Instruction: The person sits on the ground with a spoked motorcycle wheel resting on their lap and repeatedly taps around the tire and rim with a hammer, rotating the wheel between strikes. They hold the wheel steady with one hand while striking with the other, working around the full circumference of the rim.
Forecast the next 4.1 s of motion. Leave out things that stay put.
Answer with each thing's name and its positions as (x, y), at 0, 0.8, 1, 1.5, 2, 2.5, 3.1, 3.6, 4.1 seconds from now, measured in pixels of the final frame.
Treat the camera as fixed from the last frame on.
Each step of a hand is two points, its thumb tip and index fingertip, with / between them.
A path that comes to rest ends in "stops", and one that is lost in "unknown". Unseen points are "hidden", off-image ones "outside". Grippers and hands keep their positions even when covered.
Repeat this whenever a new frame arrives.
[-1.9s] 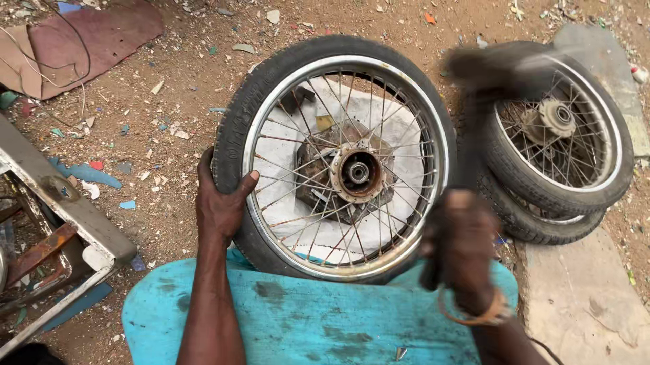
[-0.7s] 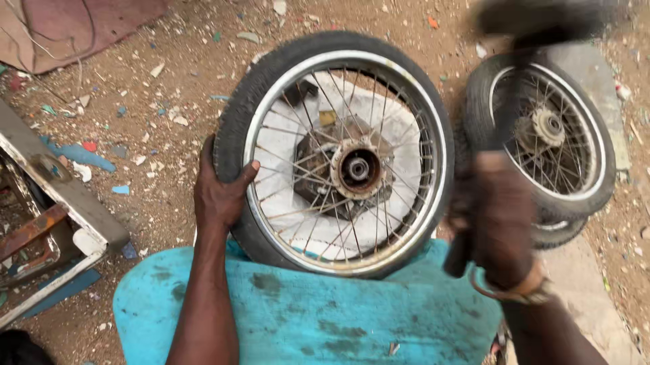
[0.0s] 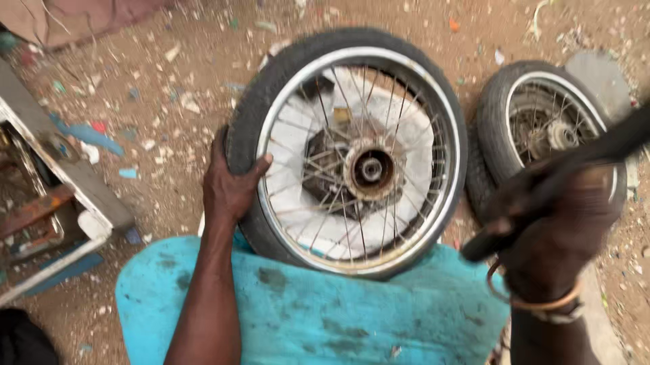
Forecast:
metal hammer: (599, 154) (583, 165) (388, 190) (390, 181) (598, 136) (568, 118) (410, 176) (416, 172) (394, 177)
left hand: (273, 159)/(222, 126) (238, 142)/(223, 125) (236, 139)/(224, 122) stops
right hand: (563, 184)/(536, 179) (484, 183)/(457, 195) (395, 213)/(394, 234) (405, 197)/(410, 210) (492, 177)/(473, 178) (522, 185)/(481, 197) (408, 211)/(405, 229) (421, 202)/(411, 223) (416, 192)/(429, 208)

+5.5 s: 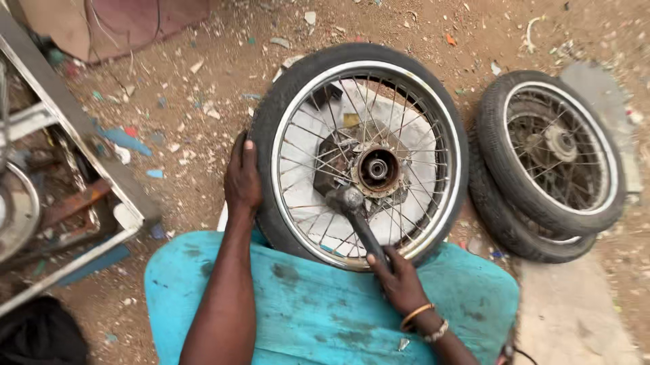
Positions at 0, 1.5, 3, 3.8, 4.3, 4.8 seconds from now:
metal hammer: (366, 235) (473, 238) (439, 237) (578, 249) (376, 238) (540, 272)
spoked motorcycle wheel with rusty hub: (361, 158) (350, 158) (348, 159) (347, 160) stops
left hand: (248, 142)/(242, 131) (249, 162)/(227, 153) (258, 162)/(222, 153) (255, 164)/(225, 155) (252, 165)/(224, 155) (252, 165)/(219, 157)
right hand: (370, 256)/(371, 256) (447, 248)/(434, 246) (449, 269)/(425, 282) (560, 283)/(500, 271) (378, 250)/(368, 266) (501, 294)/(466, 269)

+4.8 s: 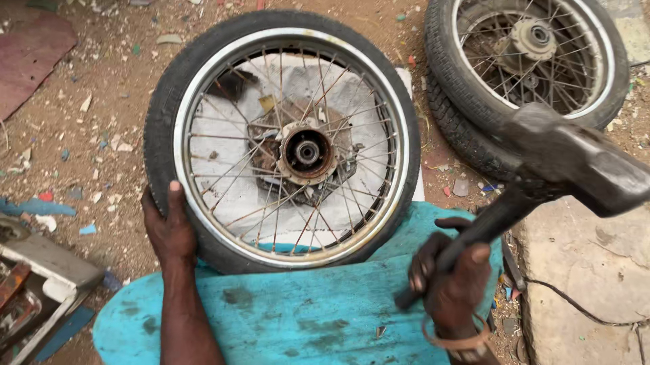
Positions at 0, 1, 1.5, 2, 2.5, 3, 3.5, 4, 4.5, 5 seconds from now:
metal hammer: (508, 208) (377, 218) (574, 245) (591, 234) (499, 188) (402, 217) (367, 215) (571, 248) (596, 236) (575, 208)
right hand: (467, 245)/(432, 224) (373, 227)/(370, 241) (548, 236)/(501, 229) (589, 241)/(535, 226) (482, 231)/(468, 231) (403, 233)/(389, 246) (389, 229)/(378, 239) (524, 244)/(483, 234) (551, 247)/(504, 242) (544, 253)/(504, 256)

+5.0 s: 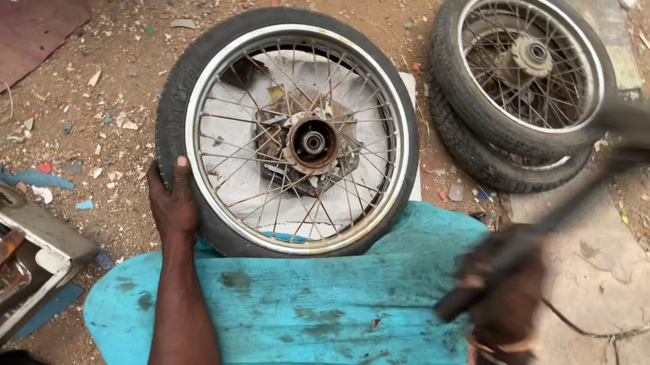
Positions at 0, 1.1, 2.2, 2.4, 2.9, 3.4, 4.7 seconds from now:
metal hammer: (564, 211) (368, 207) (368, 223) (376, 229) (354, 229) (473, 243) (388, 215)
left hand: (181, 158)/(157, 156) (183, 157)/(160, 156) (181, 156)/(167, 154) (183, 156)/(167, 154) (185, 165)/(163, 169) stops
right hand: (533, 253)/(495, 255) (366, 231)/(359, 246) (349, 233)/(355, 238) (361, 249)/(364, 245) (347, 233)/(346, 229) (419, 238)/(402, 238) (392, 234)/(386, 249)

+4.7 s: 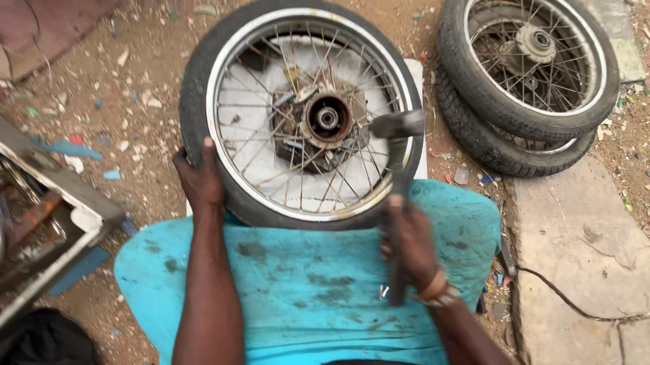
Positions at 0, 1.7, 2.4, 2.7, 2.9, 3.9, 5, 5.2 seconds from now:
metal hammer: (399, 188) (369, 208) (404, 205) (526, 208) (371, 214) (376, 202) (407, 210) (390, 212)
left hand: (208, 138)/(183, 145) (211, 140)/(188, 146) (211, 140)/(187, 147) (208, 146)/(184, 151) (206, 142)/(180, 150) (204, 145)/(184, 149) (217, 162)/(167, 170) (209, 163)/(176, 177)
right hand: (403, 205)/(396, 221) (372, 216)/(367, 212) (403, 211)/(390, 222) (500, 215)/(488, 204) (372, 208)/(367, 225) (380, 201)/(372, 223) (392, 209)/(397, 220) (383, 217)/(376, 227)

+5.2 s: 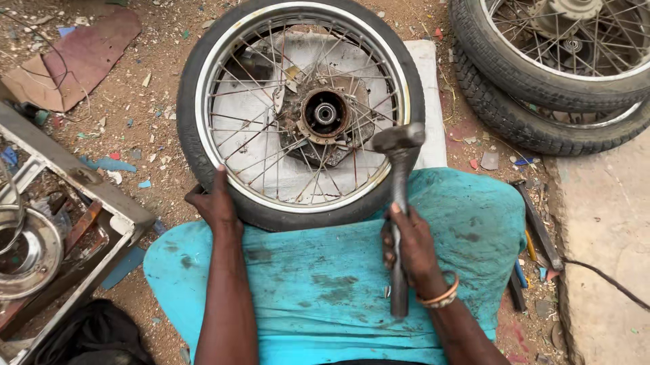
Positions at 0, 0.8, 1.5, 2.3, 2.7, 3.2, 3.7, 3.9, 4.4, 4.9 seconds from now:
metal hammer: (399, 203) (365, 198) (396, 195) (538, 193) (447, 146) (420, 169) (384, 193) (372, 192) (367, 195) (423, 177)
left hand: (225, 165)/(201, 180) (223, 156)/(209, 168) (224, 157)/(210, 168) (227, 156)/(214, 167) (228, 154)/(213, 166) (231, 152)/(215, 166) (228, 151)/(211, 165) (229, 154)/(214, 167) (229, 154)/(214, 166) (230, 148)/(216, 162)
right hand: (391, 208)/(387, 219) (368, 202)/(365, 208) (396, 205)/(392, 224) (461, 215)/(438, 221) (428, 194)/(423, 208) (414, 202)/(410, 218) (376, 203)/(377, 218) (366, 196)/(368, 213) (364, 200)/(366, 215) (416, 203)/(410, 205)

